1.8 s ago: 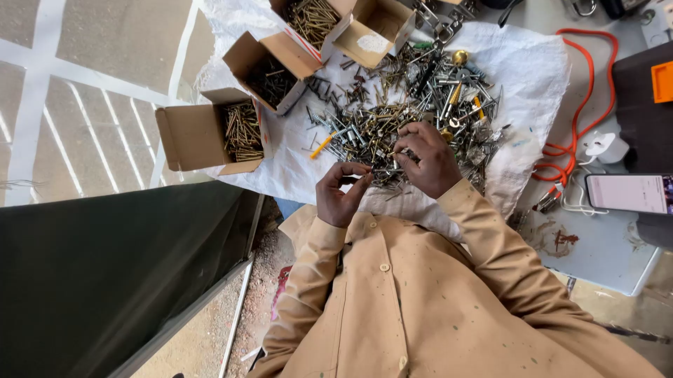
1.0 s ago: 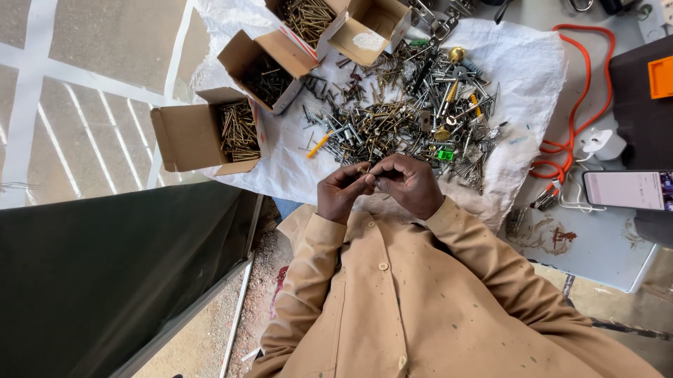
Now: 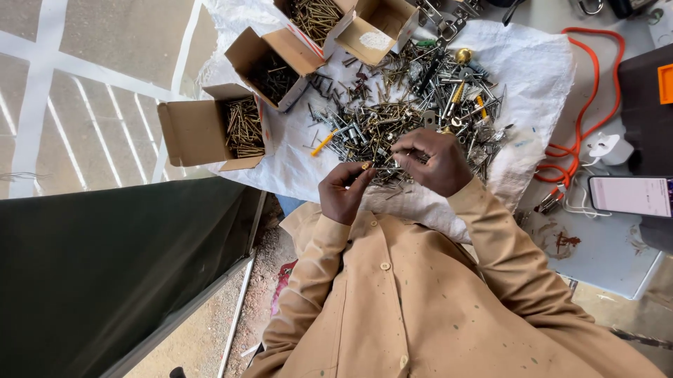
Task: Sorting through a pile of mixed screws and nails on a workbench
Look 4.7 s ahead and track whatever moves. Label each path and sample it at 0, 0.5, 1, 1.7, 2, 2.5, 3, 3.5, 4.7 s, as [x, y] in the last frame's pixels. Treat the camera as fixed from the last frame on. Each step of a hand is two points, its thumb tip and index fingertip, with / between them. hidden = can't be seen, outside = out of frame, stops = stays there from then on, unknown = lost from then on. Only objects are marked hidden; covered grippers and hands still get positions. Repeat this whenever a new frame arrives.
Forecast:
bunch of long brass screws: [365, 168] [369, 172] [355, 173] [354, 171] [359, 170] [363, 173] [351, 170] [346, 169] [386, 161]
left hand: [373, 170]/[366, 164] [375, 175]/[371, 168] [358, 166]/[349, 147] [359, 168]/[355, 155] [363, 168]/[362, 153] [353, 163]/[368, 160] [341, 159]/[349, 152] [357, 169]/[353, 154] [385, 148]/[387, 132]
right hand: [396, 152]/[393, 149] [377, 171]/[373, 162] [418, 143]/[419, 134] [414, 167]/[415, 164] [406, 161]/[406, 156] [378, 173]/[377, 172] [392, 158]/[396, 155] [372, 149]/[375, 132] [428, 154]/[430, 156]

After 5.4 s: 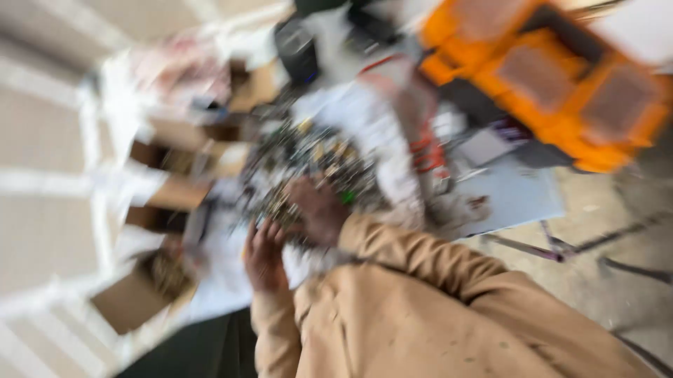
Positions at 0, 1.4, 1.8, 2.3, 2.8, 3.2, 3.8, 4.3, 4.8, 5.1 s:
bunch of long brass screws: hidden [268, 244] [274, 251] [282, 243] [280, 246] [281, 246] [272, 258] [270, 261] [266, 263] [262, 264]
left hand: [264, 236]/[254, 222] [256, 230]/[259, 218] [263, 238]/[268, 224] [290, 245]/[276, 221] [291, 245]/[279, 221] [283, 243]/[282, 224] [264, 250]/[262, 236] [262, 257]/[261, 246] [250, 258]/[258, 252] [241, 261]/[256, 250]
right hand: [280, 235]/[286, 192] [312, 188]/[315, 193] [308, 206]/[316, 208] [310, 216]/[305, 207] [293, 241]/[289, 233] [285, 250]/[280, 244] [325, 173]/[325, 170] [339, 136]/[337, 133] [359, 152]/[359, 148] [352, 163]/[351, 159]

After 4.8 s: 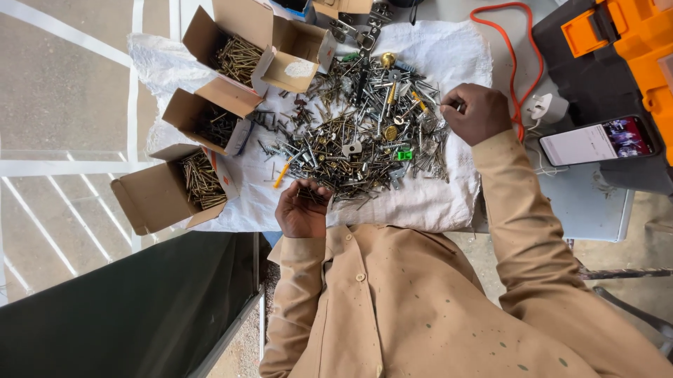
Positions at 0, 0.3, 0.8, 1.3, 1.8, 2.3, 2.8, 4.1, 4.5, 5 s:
bunch of long brass screws: [309, 196] [306, 196] [316, 189] [311, 191] [306, 184] [227, 101] [221, 72] hidden hidden hidden
left hand: [294, 186]/[304, 183] [287, 187]/[305, 180] [326, 192]/[314, 165] [322, 193]/[306, 165] [315, 184]/[309, 165] [199, 75]/[215, 70] [195, 45]/[208, 48] [202, 45]/[201, 44] [295, 148]/[288, 143] [322, 164]/[317, 160]
right hand: [445, 109]/[447, 103] [439, 118]/[438, 113] [371, 165]/[370, 160] [335, 188]/[334, 185] [326, 190]/[327, 189] [346, 195]/[349, 193] [353, 193]/[356, 193] [359, 186]/[361, 185] [369, 152]/[369, 147] [353, 152]/[353, 143]

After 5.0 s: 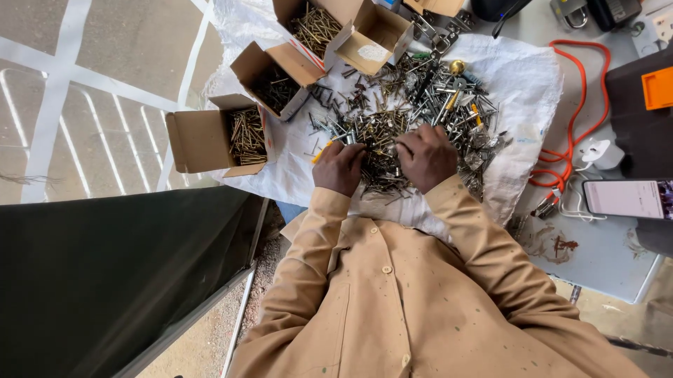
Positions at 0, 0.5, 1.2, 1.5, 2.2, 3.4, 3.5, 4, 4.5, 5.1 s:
small bunch of brass screws: hidden hidden hidden [371, 173] [343, 172] [350, 177] [350, 177] [354, 173] [362, 177] [352, 181]
left hand: [365, 151]/[361, 146] [339, 147]/[341, 143] [367, 172]/[362, 155] [373, 175]/[372, 164] [350, 175]/[344, 162] [358, 177]/[360, 168] [357, 177]/[359, 169] [360, 173]/[365, 163] [356, 173]/[365, 161] [345, 173]/[353, 169]
right hand: [398, 147]/[401, 139] [394, 144]/[390, 137] [394, 162]/[393, 158] [378, 180]/[374, 166] [391, 155]/[391, 152] [374, 146]/[378, 136] [370, 147]/[372, 140] [375, 159]/[375, 157] [367, 172]/[368, 166] [405, 121]/[406, 116]

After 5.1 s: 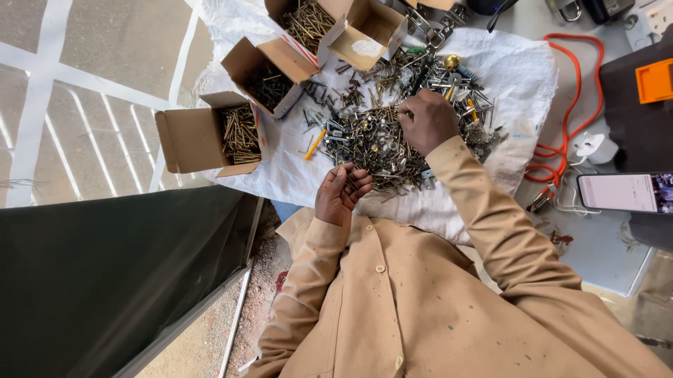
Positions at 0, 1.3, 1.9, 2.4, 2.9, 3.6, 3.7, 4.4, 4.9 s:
small bunch of brass screws: [348, 177] [344, 173] [347, 172] [351, 171] [354, 164] [352, 168] [354, 167] [332, 172] [334, 173]
left hand: [341, 169]/[349, 165] [339, 169]/[346, 167] [353, 171]/[354, 160] [358, 172]/[358, 153] [361, 167]/[361, 148] [358, 165]/[363, 156] [357, 166]/[362, 156] [328, 165]/[335, 160] [333, 168]/[341, 163]
right hand: [401, 117]/[402, 111] [386, 139]/[389, 137] [381, 155]/[379, 149] [375, 159]/[371, 154] [366, 164]/[366, 160] [366, 165]/[366, 159] [365, 168]/[365, 162] [408, 155]/[409, 157] [406, 143]/[405, 145]

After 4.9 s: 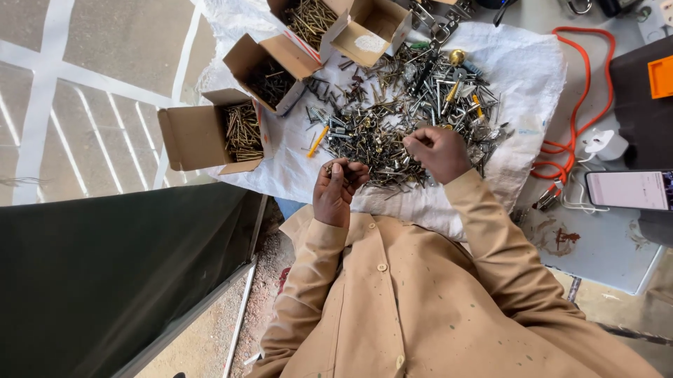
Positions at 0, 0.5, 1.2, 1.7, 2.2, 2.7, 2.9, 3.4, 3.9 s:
small bunch of brass screws: [336, 171] [349, 167] [341, 173] [337, 172] [342, 172] [350, 177] [341, 180] [342, 180] [347, 181]
left hand: [336, 166]/[343, 160] [351, 166]/[357, 159] [337, 165]/[341, 159] [334, 166]/[339, 160] [347, 167]/[348, 158] [332, 162]/[350, 161] [325, 165]/[345, 169] [331, 164]/[346, 169] [336, 164]/[350, 166]
right hand: [409, 140]/[409, 143] [415, 156]/[410, 154] [393, 135]/[393, 128] [396, 147]/[399, 143] [396, 151]/[396, 143] [397, 131]/[398, 129] [415, 133]/[415, 127] [403, 168]/[413, 168] [403, 167]/[408, 167]

